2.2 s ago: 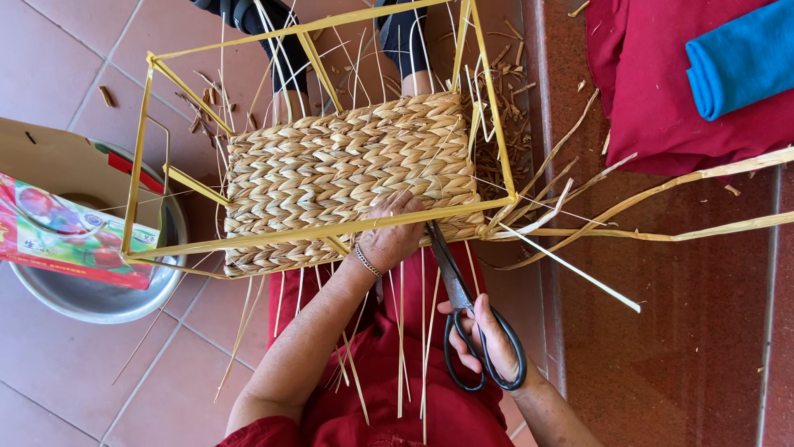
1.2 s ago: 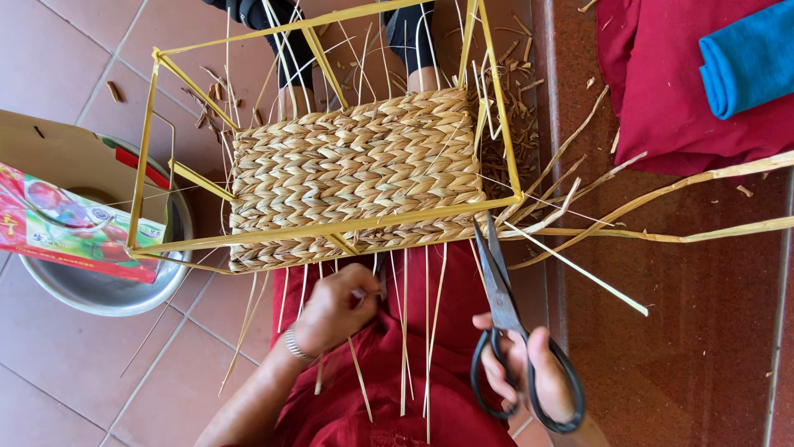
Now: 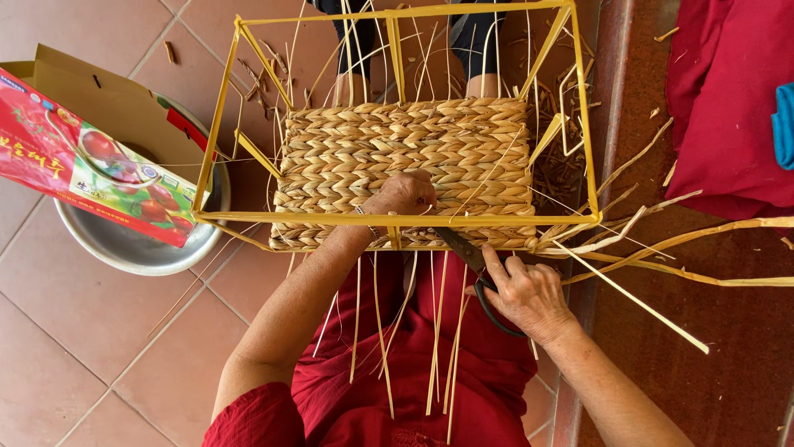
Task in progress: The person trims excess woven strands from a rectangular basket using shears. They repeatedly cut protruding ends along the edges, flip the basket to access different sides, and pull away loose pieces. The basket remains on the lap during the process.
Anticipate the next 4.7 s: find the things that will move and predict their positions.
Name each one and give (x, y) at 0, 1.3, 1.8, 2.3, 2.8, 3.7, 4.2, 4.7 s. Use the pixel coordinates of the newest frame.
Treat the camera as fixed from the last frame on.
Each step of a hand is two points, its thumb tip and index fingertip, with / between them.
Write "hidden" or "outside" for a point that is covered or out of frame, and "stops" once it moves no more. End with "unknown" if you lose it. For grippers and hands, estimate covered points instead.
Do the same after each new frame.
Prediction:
woven rectangular basket with yellow frame: (404, 174) (310, 204) (312, 235) (297, 232) (301, 237) (266, 231) (278, 215) (283, 212)
black-handled metal shears: (481, 267) (382, 295) (377, 350) (364, 345) (356, 344) (276, 311) (238, 287) (242, 273)
left hand: (431, 205)/(435, 204) (303, 246)/(300, 237) (303, 292)/(297, 286) (302, 288)/(295, 285) (301, 288)/(297, 284) (116, 293)/(128, 292) (173, 242)/(178, 239) (188, 233)/(189, 236)
right hand: (487, 288)/(488, 247) (387, 338)/(386, 279) (371, 392)/(387, 338) (357, 379)/(372, 333) (352, 374)/(366, 330) (275, 354)/(293, 301) (242, 320)/(247, 275) (252, 304)/(246, 261)

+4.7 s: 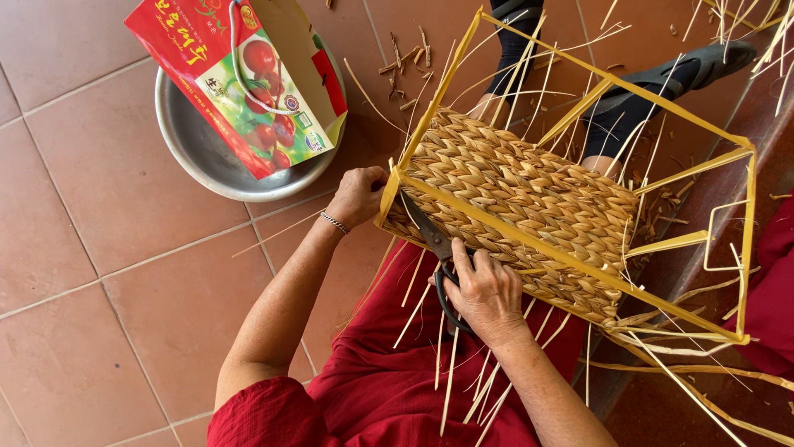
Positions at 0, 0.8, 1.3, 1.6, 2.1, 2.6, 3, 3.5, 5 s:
woven rectangular basket with yellow frame: (514, 215) (520, 214) (529, 218) (529, 218) (548, 220) (554, 222) (548, 222) (554, 224) (566, 216)
black-handled metal shears: (443, 248) (442, 253) (495, 306) (501, 313) (518, 315) (524, 315) (545, 338) (603, 363) (588, 269)
left hand: (395, 186)/(387, 187) (397, 186)/(392, 193) (334, 228)/(338, 215) (409, 265)/(410, 257) (444, 233)/(450, 221) (456, 222)/(453, 220) (456, 219)/(449, 221) (464, 217)/(462, 219) (522, 204)/(524, 199)
right hand: (436, 280)/(457, 241) (433, 279)/(458, 244) (484, 329)/(495, 294) (517, 326)/(490, 314) (539, 319)/(497, 315) (544, 320)/(504, 317) (565, 355)/(530, 333) (606, 387)/(599, 359) (582, 300)/(596, 262)

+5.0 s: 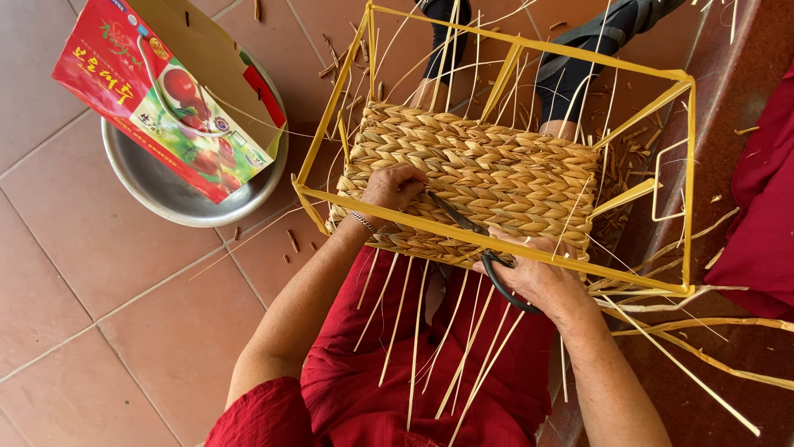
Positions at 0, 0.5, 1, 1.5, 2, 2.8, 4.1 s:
woven rectangular basket with yellow frame: (466, 189) (473, 192) (473, 191) (471, 189) (478, 194) (491, 186) (500, 177)
black-handled metal shears: (484, 238) (502, 248) (493, 251) (509, 256) (518, 263) (571, 244) (598, 221)
left hand: (423, 185)/(424, 179) (433, 192)/(435, 189) (431, 195)/(434, 190) (416, 205)/(435, 197) (438, 209)/(438, 198) (558, 161)/(552, 159) (586, 154)/(576, 153)
right hand: (480, 271)/(493, 231) (501, 263)/(508, 275) (486, 273)/(496, 253) (504, 280)/(509, 266) (517, 288)/(523, 265) (598, 255)/(544, 258) (638, 228)/(573, 219)

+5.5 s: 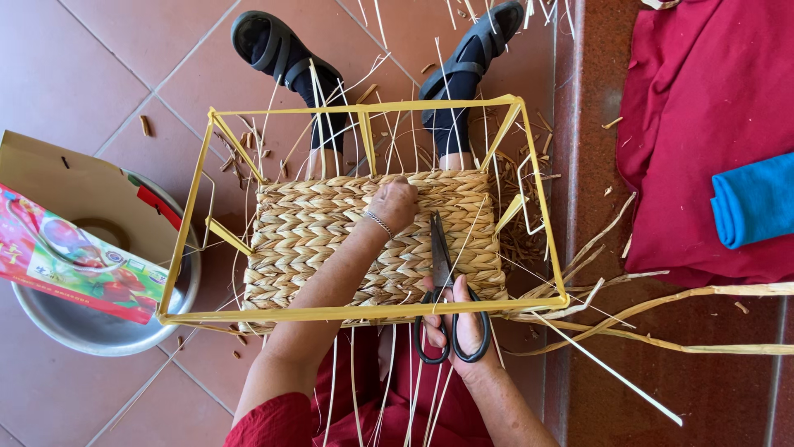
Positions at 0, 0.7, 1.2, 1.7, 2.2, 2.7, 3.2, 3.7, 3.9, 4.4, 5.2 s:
black-handled metal shears: (443, 278) (419, 269) (409, 266) (409, 265) (411, 269) (426, 253) (417, 240) (415, 239) (416, 240) (414, 252) (396, 230)
left hand: (419, 207)/(412, 201) (401, 195)/(399, 192) (394, 199)/(391, 196) (390, 192)/(388, 193) (369, 175)/(371, 178) (411, 172)/(406, 174) (406, 174)/(399, 173) (401, 172)/(393, 174) (363, 155)/(365, 159) (369, 174)/(365, 170) (373, 168)/(372, 170)
right hand: (465, 276)/(422, 286) (448, 260)/(397, 277) (440, 260)/(389, 276) (433, 259)/(387, 274) (432, 267)/(390, 280) (451, 244)/(405, 260) (444, 228)/(396, 249) (433, 229)/(394, 246) (437, 232)/(398, 246) (435, 241)/(395, 258) (422, 216)/(376, 240)

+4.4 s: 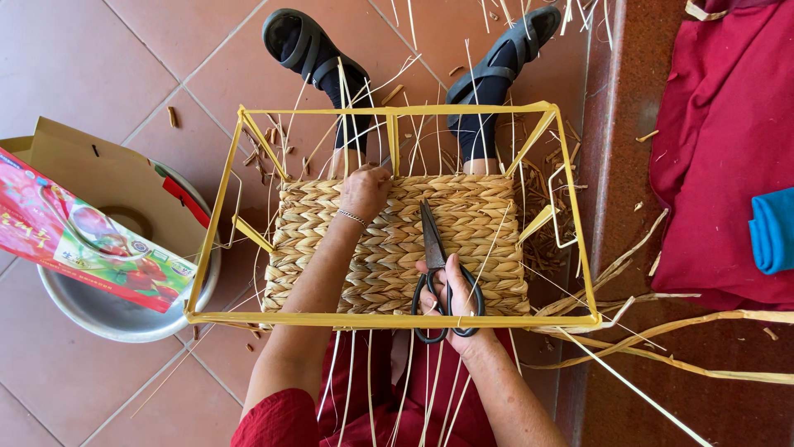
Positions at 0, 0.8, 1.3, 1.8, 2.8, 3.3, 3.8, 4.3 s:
black-handled metal shears: (435, 263) (418, 240) (415, 237) (455, 275) (461, 273) (471, 275) (480, 264) (474, 249)
left hand: (392, 179)/(388, 175) (396, 174)/(395, 176) (398, 176)/(396, 177) (420, 187)/(425, 180) (449, 192)/(452, 190) (445, 188)/(447, 189) (413, 184)/(421, 178) (381, 161)/(382, 160)
right hand: (458, 255)/(415, 268) (446, 228)/(397, 249) (435, 228)/(394, 245) (479, 274)/(433, 282) (483, 273)/(440, 280) (492, 275)/(449, 280) (473, 268)/(461, 272) (462, 278)/(478, 239)

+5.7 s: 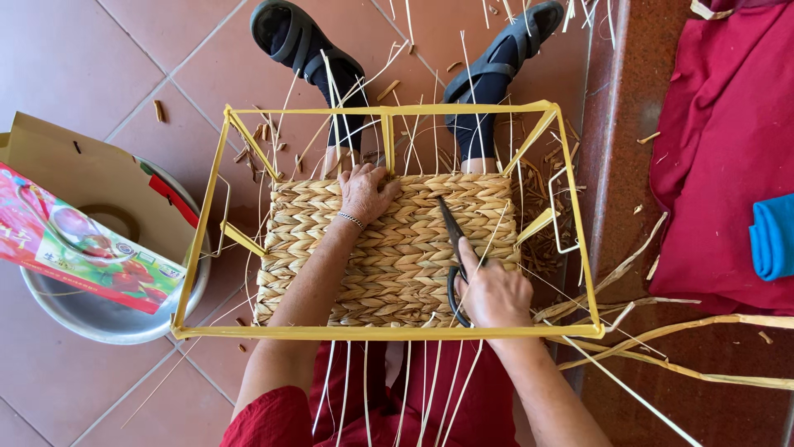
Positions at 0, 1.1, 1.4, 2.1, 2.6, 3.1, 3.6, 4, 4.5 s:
black-handled metal shears: (459, 251) (471, 283) (464, 275) (459, 267) (453, 337) (483, 392) outside outside outside
left hand: (402, 182)/(390, 171) (451, 195)/(449, 195) (451, 198)/(446, 196) (427, 197)/(427, 195) (281, 340)/(293, 330) (223, 392)/(233, 379) (238, 365)/(237, 354) (252, 349)/(262, 359) (259, 355)/(268, 362)
right hand: (462, 279)/(468, 236) (500, 285)/(460, 296) (496, 271)/(447, 274) (489, 268)/(444, 274) (473, 354)/(444, 334) (478, 411)/(474, 390) outside outside outside

